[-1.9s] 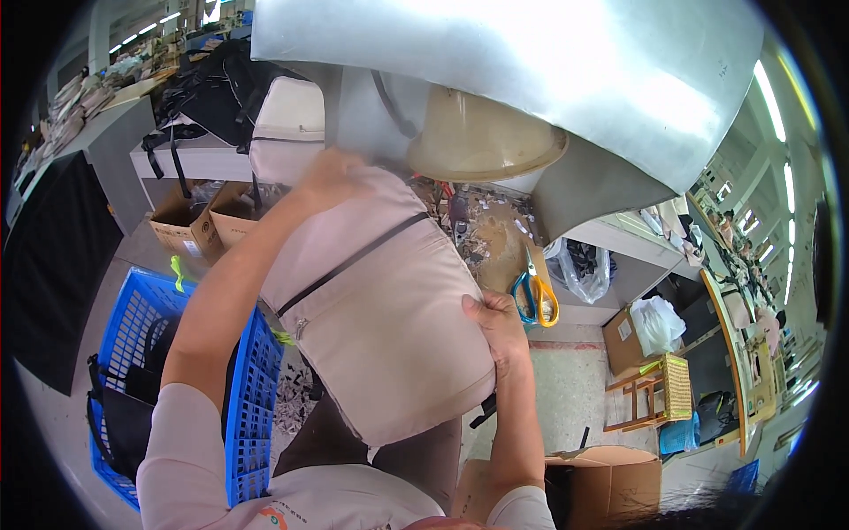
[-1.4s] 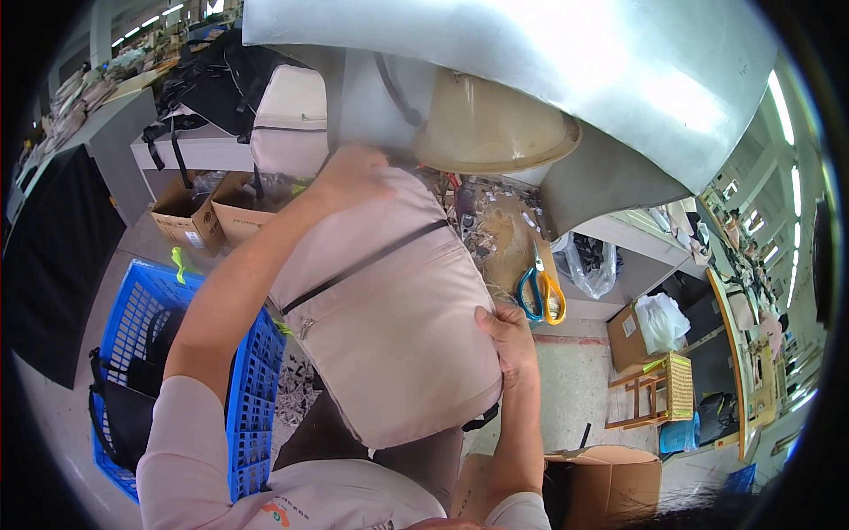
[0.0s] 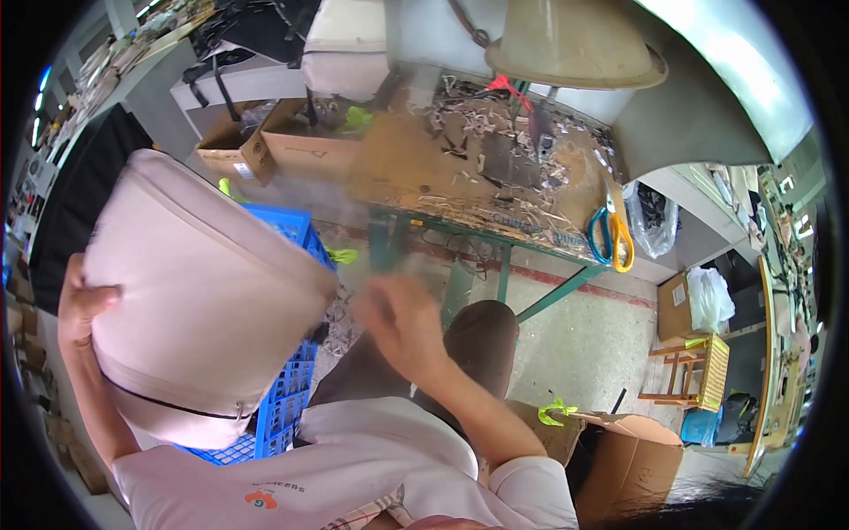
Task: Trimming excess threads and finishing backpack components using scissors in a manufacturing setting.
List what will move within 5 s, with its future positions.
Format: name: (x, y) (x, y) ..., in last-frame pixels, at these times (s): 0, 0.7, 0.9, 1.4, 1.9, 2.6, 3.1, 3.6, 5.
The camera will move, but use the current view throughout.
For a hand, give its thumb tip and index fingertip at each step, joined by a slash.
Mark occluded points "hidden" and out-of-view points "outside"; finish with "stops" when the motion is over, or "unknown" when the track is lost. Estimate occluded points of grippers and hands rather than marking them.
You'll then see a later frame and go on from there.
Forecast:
pale pink and black backpack: (199, 298) (370, 217) (404, 205) (437, 210) (432, 204) (416, 211) (147, 277) (192, 317) hidden
left hand: (113, 298)/(102, 271) (272, 251)/(274, 201) (313, 241)/(317, 198) (348, 249)/(356, 216) (345, 261)/(356, 227) (350, 268)/(365, 238) (60, 320)/(61, 302) (228, 348)/(228, 341) (353, 321)/(361, 306)
right hand: (352, 318)/(364, 288) (512, 258)/(513, 248) (536, 233)/(537, 232) (558, 235)/(559, 223) (554, 220)/(557, 214) (558, 225)/(568, 235) (417, 269)/(414, 252) (574, 402)/(575, 398) (501, 451)/(503, 452)

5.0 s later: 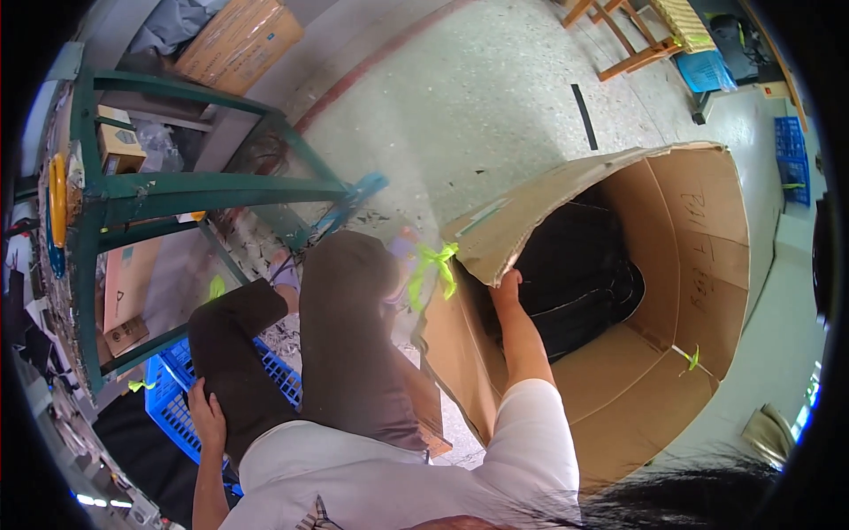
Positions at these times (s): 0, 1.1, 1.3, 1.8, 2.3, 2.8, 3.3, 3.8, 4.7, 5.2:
pale pink and black backpack: (568, 276) outside (161, 529) (128, 464) (96, 407) (81, 383) (73, 376) (116, 468) (96, 371) (128, 424)
left hand: (209, 398)/(201, 381) outside/(247, 523) (142, 508)/(129, 489) (111, 464)/(95, 444) (91, 423)/(83, 415) (72, 397)/(66, 388) (61, 391)/(56, 379) (94, 450)/(67, 432) (75, 381)/(77, 363) unknown
right hand: (494, 279)/(499, 275) (232, 527)/(212, 522) outside (221, 512)/(181, 453) (122, 398)/(127, 399) (94, 354)/(95, 366) (90, 352)/(93, 357) (105, 460)/(99, 458) (83, 352)/(83, 335) (119, 391)/(118, 370)

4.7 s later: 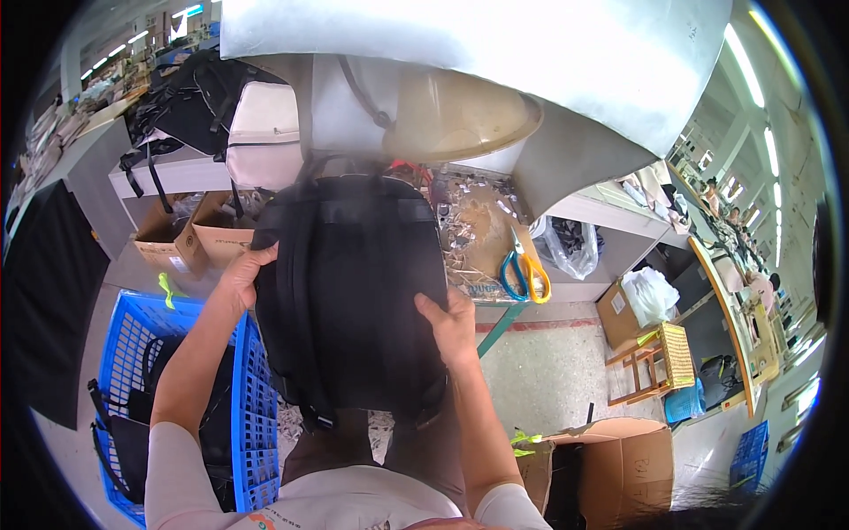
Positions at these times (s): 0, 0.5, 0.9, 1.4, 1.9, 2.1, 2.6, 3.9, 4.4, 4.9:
pale pink and black backpack: (352, 294) (293, 338) (295, 410) (341, 324) (361, 308) (367, 308) (357, 302) (190, 342) (289, 287) (329, 285)
left hand: (281, 243)/(287, 242) (147, 352)/(190, 229) (283, 309)/(239, 288) (302, 192)/(266, 200) (357, 181)/(324, 178) (370, 181)/(336, 177) (334, 173)/(305, 169) (66, 292)/(73, 288) (160, 352)/(165, 309) (221, 300)/(223, 271)
right hand: (420, 297)/(422, 292) (395, 338)/(381, 326) (295, 341)/(285, 342) (494, 372)/(431, 372) (469, 360)/(462, 349) (475, 357)/(469, 351) (467, 333)/(464, 319) (324, 456)/(299, 420) (452, 349)/(450, 332) (447, 289)/(447, 284)

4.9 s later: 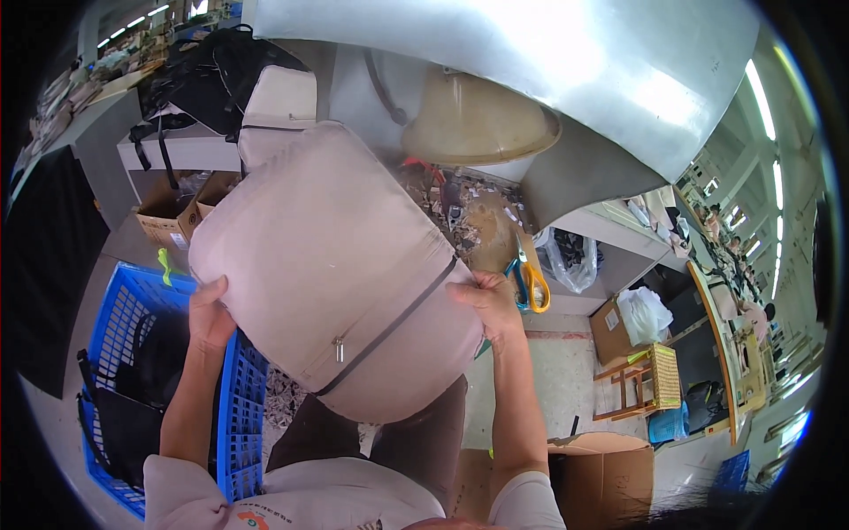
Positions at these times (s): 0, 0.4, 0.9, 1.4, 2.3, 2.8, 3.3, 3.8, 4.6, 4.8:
pale pink and black backpack: (334, 276) (348, 277) (337, 277) (344, 278) (160, 366) stops
pale pink and black backpack: (558, 488) (558, 488) (558, 488) (558, 488) (558, 488) (558, 488) (524, 498) (555, 494) (540, 519) (437, 453)
left hand: (223, 281)/(228, 252) (237, 276)/(243, 252) (226, 290)/(232, 267) (230, 289)/(236, 265) (150, 386)/(155, 386) (252, 386)/(261, 383) (251, 384)/(254, 389) (289, 379)/(295, 373) (488, 481)/(530, 430) (318, 378)/(332, 333)
right hand: (451, 290)/(451, 285) (461, 292)/(459, 281) (447, 275)/(450, 269) (453, 266)/(458, 264) (354, 395)/(357, 384) outside outside outside outside/(596, 507) (527, 507)/(539, 438)

